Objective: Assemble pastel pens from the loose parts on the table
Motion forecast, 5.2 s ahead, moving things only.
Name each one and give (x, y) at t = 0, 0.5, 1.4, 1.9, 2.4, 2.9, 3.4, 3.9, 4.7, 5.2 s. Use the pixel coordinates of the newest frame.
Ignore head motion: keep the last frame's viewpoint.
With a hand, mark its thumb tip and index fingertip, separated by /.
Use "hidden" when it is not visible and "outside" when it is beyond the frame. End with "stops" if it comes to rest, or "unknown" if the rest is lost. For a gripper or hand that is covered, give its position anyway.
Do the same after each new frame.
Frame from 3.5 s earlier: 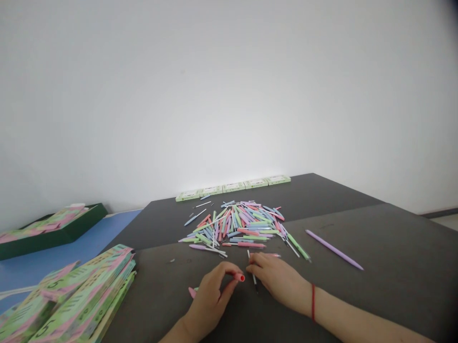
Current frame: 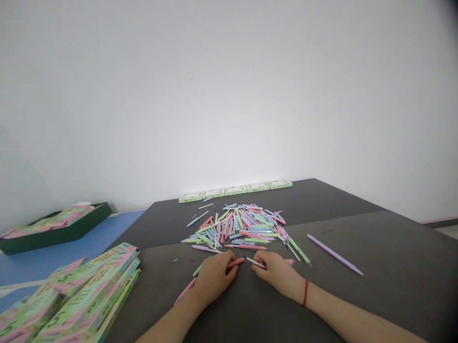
pink pen front barrel: (234, 264) (236, 265) hidden hidden hidden hidden (236, 263) (244, 265) (247, 267) (247, 271)
white ink refill: (257, 263) (255, 251) (254, 249) (263, 260) (262, 261) (260, 264) (266, 259) (264, 262) (262, 266) (253, 271)
left hand: (236, 266)/(236, 264) (230, 264)/(234, 247) (245, 260)/(245, 262) (246, 260)/(248, 257) (247, 262)/(247, 262) (251, 266)/(251, 268) (238, 267)/(236, 259) (248, 266)/(243, 268) (249, 269)/(246, 270) (250, 276)/(252, 274)
right hand: (257, 267)/(260, 271) (256, 256)/(256, 258) (257, 253)/(251, 258) (270, 263)/(260, 263) (271, 265)/(260, 264) (268, 267)/(258, 269) (272, 262)/(262, 264) (270, 263)/(264, 265) (267, 268)/(257, 263) (263, 282)/(243, 256)

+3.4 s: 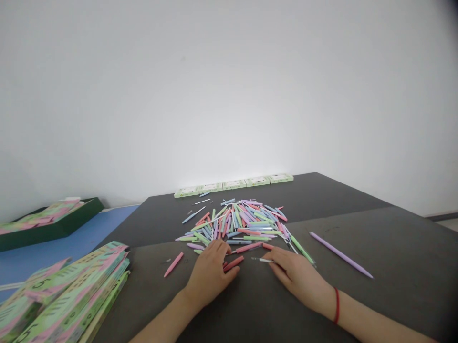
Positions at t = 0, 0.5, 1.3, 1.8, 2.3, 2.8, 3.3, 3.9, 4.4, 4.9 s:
pink pen front barrel: (233, 264) (242, 266) (245, 268) (245, 273) (244, 273) (237, 272) (234, 269) (224, 273) hidden hidden
pink pen rear barrel: (273, 248) (273, 248) (273, 248) (273, 248) (273, 248) (272, 248) (267, 254) (266, 289) (259, 281) (254, 269)
white ink refill: (266, 260) (263, 263) (261, 267) (252, 273) (253, 271) (249, 268) (246, 265) (250, 264) hidden hidden
left hand: (235, 267)/(233, 259) (246, 267)/(241, 269) (247, 270)/(244, 271) (248, 278)/(250, 276) (245, 275)/(246, 276) (239, 274)/(240, 274) (244, 272)/(248, 253) (265, 290)/(269, 288) (260, 284)/(264, 281) (252, 270)/(253, 263)
right hand: (272, 263)/(261, 265) (270, 263)/(263, 265) (266, 268)/(256, 263) (262, 285)/(241, 256) (262, 269)/(262, 274) (278, 252)/(276, 250) (274, 257)/(276, 260) (264, 287)/(259, 283) (265, 282)/(256, 276) (263, 278)/(263, 279)

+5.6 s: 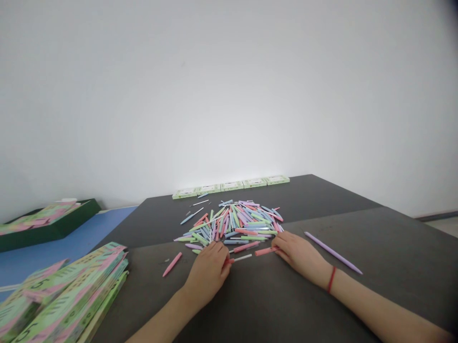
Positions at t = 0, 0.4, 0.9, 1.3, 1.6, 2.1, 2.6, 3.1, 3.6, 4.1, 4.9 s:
pink pen front barrel: (228, 261) (230, 262) (236, 267) (238, 267) (239, 268) (240, 267) (241, 268) (243, 269) (244, 272) stops
pink pen rear barrel: (267, 251) (265, 255) (259, 264) (260, 265) (259, 267) (262, 265) (264, 266) (265, 268) (262, 272) stops
left hand: (228, 261)/(228, 265) (229, 261)/(228, 266) (235, 270)/(237, 272) (239, 270)/(239, 272) (240, 269)/(241, 273) (239, 269)/(242, 271) (240, 271)/(243, 273) (241, 272)/(243, 274) (243, 276)/(244, 276) stops
right hand: (275, 249)/(276, 253) (272, 251)/(274, 256) (266, 263)/(265, 265) (265, 265)/(263, 267) (266, 265)/(262, 271) (264, 267)/(266, 269) (264, 274)/(263, 267) (265, 271)/(266, 271) (263, 270)/(265, 273) (261, 280)/(261, 272) (259, 277)/(262, 277)

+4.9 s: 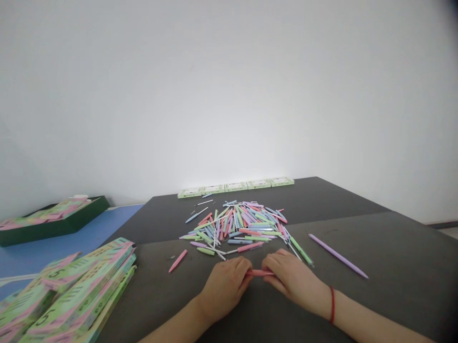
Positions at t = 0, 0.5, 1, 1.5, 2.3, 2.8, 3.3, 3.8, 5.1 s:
pink pen front barrel: (249, 272) (251, 272) (251, 276) (249, 276) (250, 275) (251, 274) (264, 254) (328, 299) hidden
pink pen rear barrel: (267, 273) (265, 274) (264, 276) (261, 276) (261, 275) (263, 274) (284, 247) (315, 272) (314, 248)
green pen barrel: (205, 252) (205, 252) (205, 252) (205, 252) (205, 252) (205, 252) (210, 252) (209, 253) (249, 271)
left hand: (249, 276)/(250, 277) (250, 277)/(250, 277) (254, 281)/(252, 283) (256, 279)/(254, 278) (254, 274)/(251, 279) (253, 275)/(253, 273) (205, 252)/(211, 247) (200, 254)/(207, 250) (245, 283)/(248, 276)
right hand: (263, 276)/(266, 277) (262, 280)/(264, 278) (261, 281)/(264, 282) (259, 278)/(265, 283) (260, 279)/(265, 280) (260, 275)/(268, 279) (285, 247)/(283, 249) (311, 258)/(307, 264) (224, 228)/(222, 229)

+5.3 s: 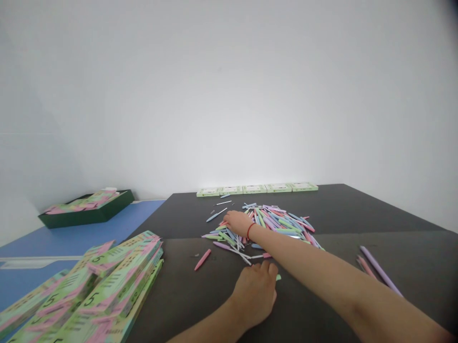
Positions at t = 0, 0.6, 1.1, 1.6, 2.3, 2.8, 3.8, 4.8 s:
green pen barrel: (277, 277) (275, 277) (274, 275) (276, 277) (282, 294) (286, 305) hidden (251, 261)
white ink refill: hidden hidden hidden hidden (246, 256) (246, 256) (280, 252) (270, 261)
left hand: (271, 286)/(275, 278) (274, 287)/(274, 275) (272, 281)/(277, 278) (278, 285)/(280, 283) (281, 302)/(280, 295) (282, 317)/(281, 304) (249, 257)/(247, 255) (249, 253)/(250, 256)
right hand: (224, 228)/(223, 222) (224, 240)/(224, 240) (217, 247)/(217, 242) unknown

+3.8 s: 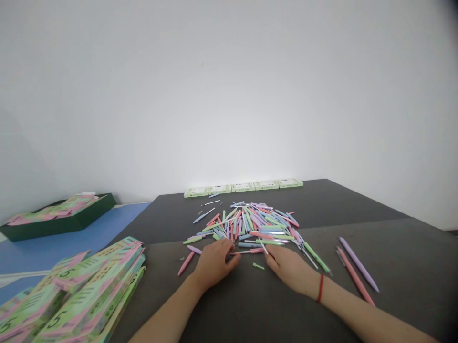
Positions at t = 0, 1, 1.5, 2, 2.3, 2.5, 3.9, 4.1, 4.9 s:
green pen barrel: hidden (234, 262) (234, 262) (234, 262) (234, 262) (234, 262) (234, 262) (234, 262) (237, 253)
white ink refill: (265, 250) (255, 259) (252, 261) (255, 255) (254, 256) (255, 256) (269, 248) (263, 242) (257, 258)
left hand: (236, 257)/(233, 255) (236, 252)/(237, 255) (232, 254)/(233, 256) (238, 258)/(241, 259) (238, 259)/(241, 260) (237, 258)/(240, 259) (224, 253)/(228, 256) (219, 260)/(227, 259) (235, 260)/(235, 257)
right hand: (268, 254)/(266, 262) (262, 262)/(258, 264) (260, 264)/(255, 267) (265, 259)/(253, 255) (265, 261)/(252, 256) (264, 260)/(252, 255) (264, 245)/(256, 248) (265, 247)/(259, 255) (264, 261)/(257, 260)

